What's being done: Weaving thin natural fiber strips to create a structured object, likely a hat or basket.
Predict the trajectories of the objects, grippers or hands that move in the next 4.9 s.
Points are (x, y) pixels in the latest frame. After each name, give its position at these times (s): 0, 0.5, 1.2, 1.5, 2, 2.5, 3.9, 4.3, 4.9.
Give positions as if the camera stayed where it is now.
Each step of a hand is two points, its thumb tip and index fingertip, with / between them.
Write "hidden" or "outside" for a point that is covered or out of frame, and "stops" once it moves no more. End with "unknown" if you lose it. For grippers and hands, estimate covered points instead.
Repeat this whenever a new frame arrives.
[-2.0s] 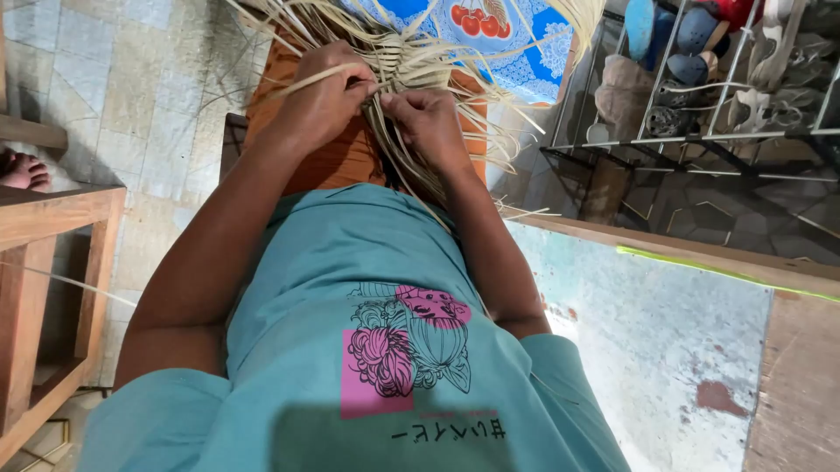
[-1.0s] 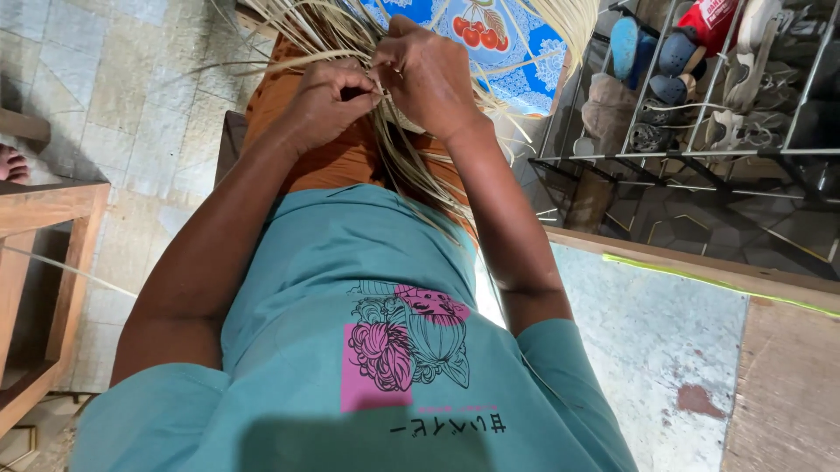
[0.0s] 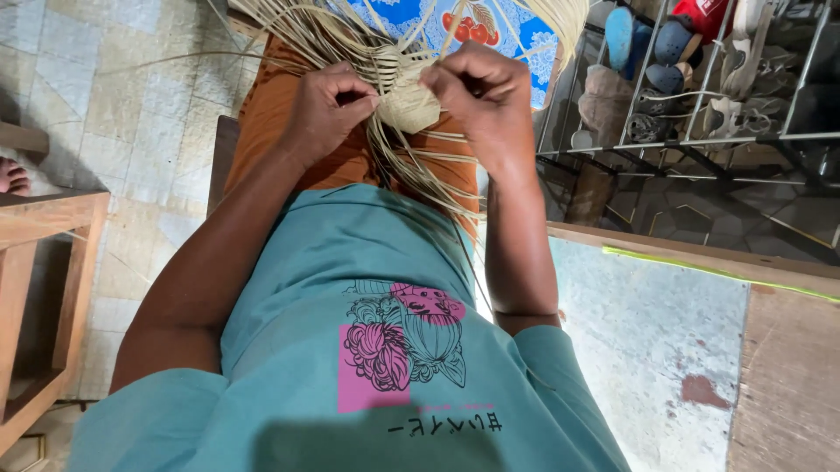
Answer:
partly woven straw piece with loose fiber strips: (404, 92) (401, 88) (399, 96) (396, 98) (387, 103) (403, 88) stops
right hand: (424, 72)/(430, 94) (393, 130)/(400, 134) (376, 37)/(379, 48) (376, 64)/(385, 64) (378, 69)/(383, 92) (385, 138)/(383, 145) (404, 109)/(402, 101) (393, 97)/(392, 86) (390, 70)/(394, 77)

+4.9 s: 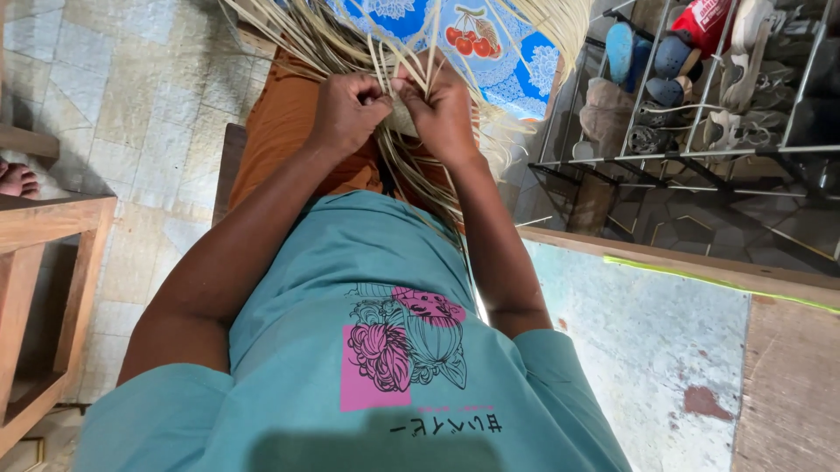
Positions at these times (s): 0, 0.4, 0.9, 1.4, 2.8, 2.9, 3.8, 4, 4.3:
partly woven straw piece with loose fiber strips: (400, 100) (404, 93) (413, 94) (413, 96) (405, 109) (406, 107) (423, 98) stops
left hand: (387, 98)/(374, 114) (391, 98)/(377, 107) (396, 97)/(382, 100) (360, 2)/outside (398, 100)/(390, 97) (399, 98)/(387, 96) (300, 133)/(323, 135) (317, 129)/(325, 128) (392, 89)/(386, 102)
right hand: (393, 80)/(396, 87) (400, 138)/(398, 124) (386, 130)/(424, 159) (385, 155)/(405, 167) (409, 99)/(391, 84) (411, 100)/(399, 88) (309, 112)/(306, 95) (292, 125)/(295, 120) (275, 163)/(288, 172)

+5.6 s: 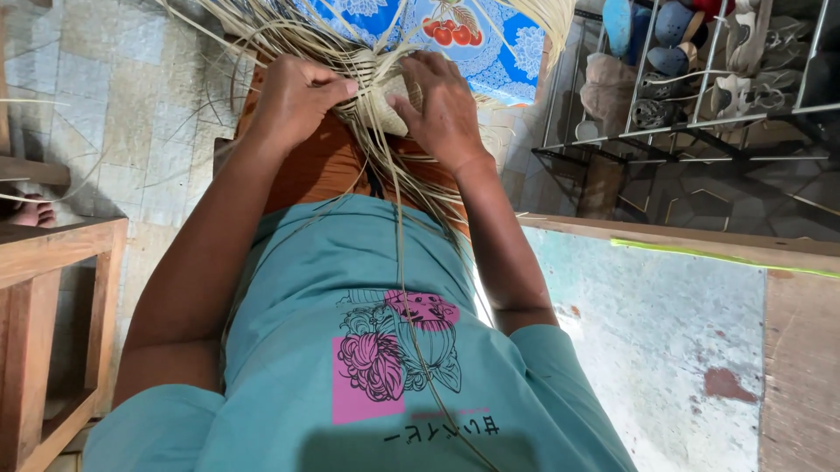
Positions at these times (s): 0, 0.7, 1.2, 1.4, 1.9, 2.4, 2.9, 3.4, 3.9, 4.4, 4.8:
partly woven straw piece with loose fiber strips: (386, 94) (382, 98) (380, 100) (375, 101) (355, 102) (375, 94) (378, 98) (371, 99) (375, 112) (377, 117) (383, 100)
left hand: (355, 85)/(350, 84) (355, 94)/(347, 94) (351, 102)/(348, 100) (347, 103)/(346, 100) (346, 106)/(346, 114) (356, 121)/(356, 119) stops
right hand: (388, 97)/(402, 62) (382, 127)/(402, 72) (380, 129)/(399, 78) (384, 119)/(395, 79) (350, 87)/(338, 91) (360, 130)/(365, 146) (378, 137)/(369, 133) (353, 106)/(361, 125) (349, 73)/(351, 74) (348, 73)/(349, 85) (366, 154)/(379, 156)

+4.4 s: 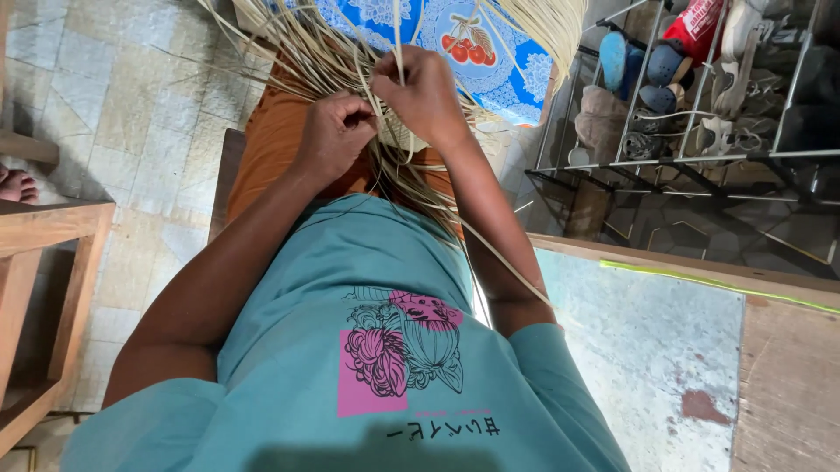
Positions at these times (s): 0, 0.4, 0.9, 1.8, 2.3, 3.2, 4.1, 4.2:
partly woven straw piece with loose fiber strips: (398, 121) (404, 105) (406, 108) (402, 108) (402, 110) (408, 100) stops
left hand: (373, 120)/(377, 124) (377, 118)/(374, 121) (383, 118)/(376, 120) (382, 112)/(383, 120) (390, 106)/(384, 119) (390, 106)/(383, 116) (394, 85)/(386, 90) (380, 62)/(378, 61)
right hand: (376, 76)/(375, 87) (384, 155)/(396, 158) (392, 143)/(410, 160) (404, 101)/(408, 102) (390, 100)/(405, 102) (394, 138)/(395, 128) (380, 154)/(415, 164) (383, 164)/(409, 170)

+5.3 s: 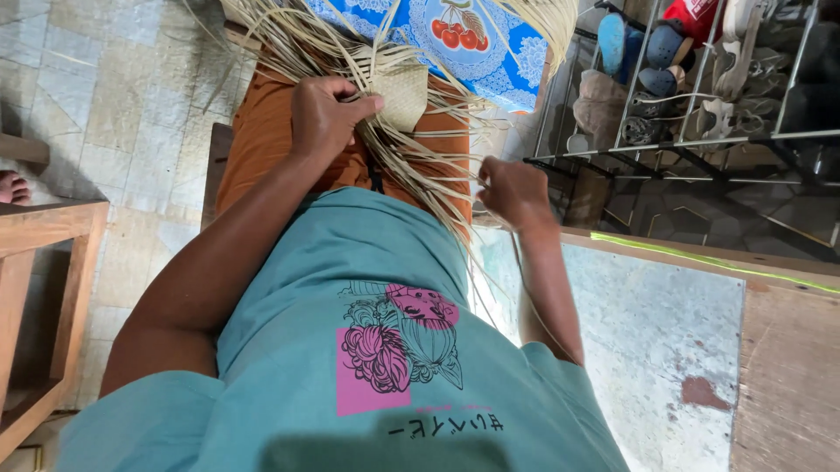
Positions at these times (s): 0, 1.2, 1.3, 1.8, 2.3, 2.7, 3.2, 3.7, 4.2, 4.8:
partly woven straw piece with loose fiber strips: (395, 92) (391, 104) (392, 103) (398, 108) (405, 101) (406, 102) (395, 95) (391, 104) (391, 110) (385, 116)
left hand: (382, 99)/(362, 99) (386, 94)/(376, 97) (387, 94)/(376, 92) (380, 83)/(368, 89) (376, 88)/(374, 101) (389, 92)/(371, 119) (307, 93)/(308, 109) (363, 93)/(353, 91) (364, 105)/(360, 108) (352, 117)/(346, 126)
right hand: (478, 193)/(478, 182) (398, 94)/(377, 82) (402, 92)/(380, 80) (375, 85)/(393, 91) (258, 138)/(262, 131) (274, 177)/(266, 177) (403, 98)/(414, 66) (386, 141)/(415, 79) (382, 144)/(422, 90) (377, 146)/(416, 91)

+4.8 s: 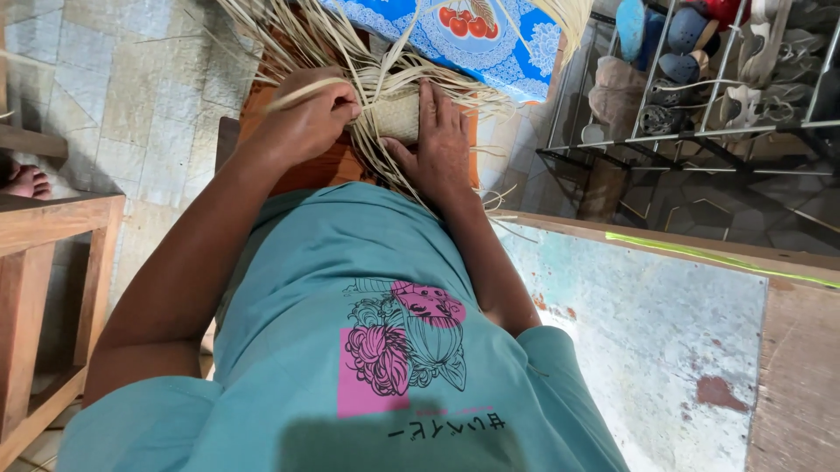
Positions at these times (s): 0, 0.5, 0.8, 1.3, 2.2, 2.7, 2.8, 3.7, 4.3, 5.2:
partly woven straw piece with loose fiber strips: (391, 108) (375, 105) (373, 108) (392, 107) (401, 108) (400, 110) (400, 108) (393, 116) (398, 108) (398, 110)
left hand: (357, 109)/(352, 118) (356, 113)/(355, 124) (360, 115)/(364, 116) (367, 123)/(370, 126) (369, 114)/(374, 119) (367, 117)/(373, 118) (367, 114)/(373, 116) (372, 115)/(371, 121) (374, 112)/(370, 119) (374, 108)/(370, 117)
right hand: (383, 138)/(423, 81) (377, 107)/(366, 92) (362, 91)/(359, 93) (379, 141)/(384, 152) (387, 140)/(393, 151) (401, 149)/(398, 143) (389, 149)/(394, 144) (364, 79)/(370, 87) (386, 149)/(390, 150) (388, 135)/(391, 137)

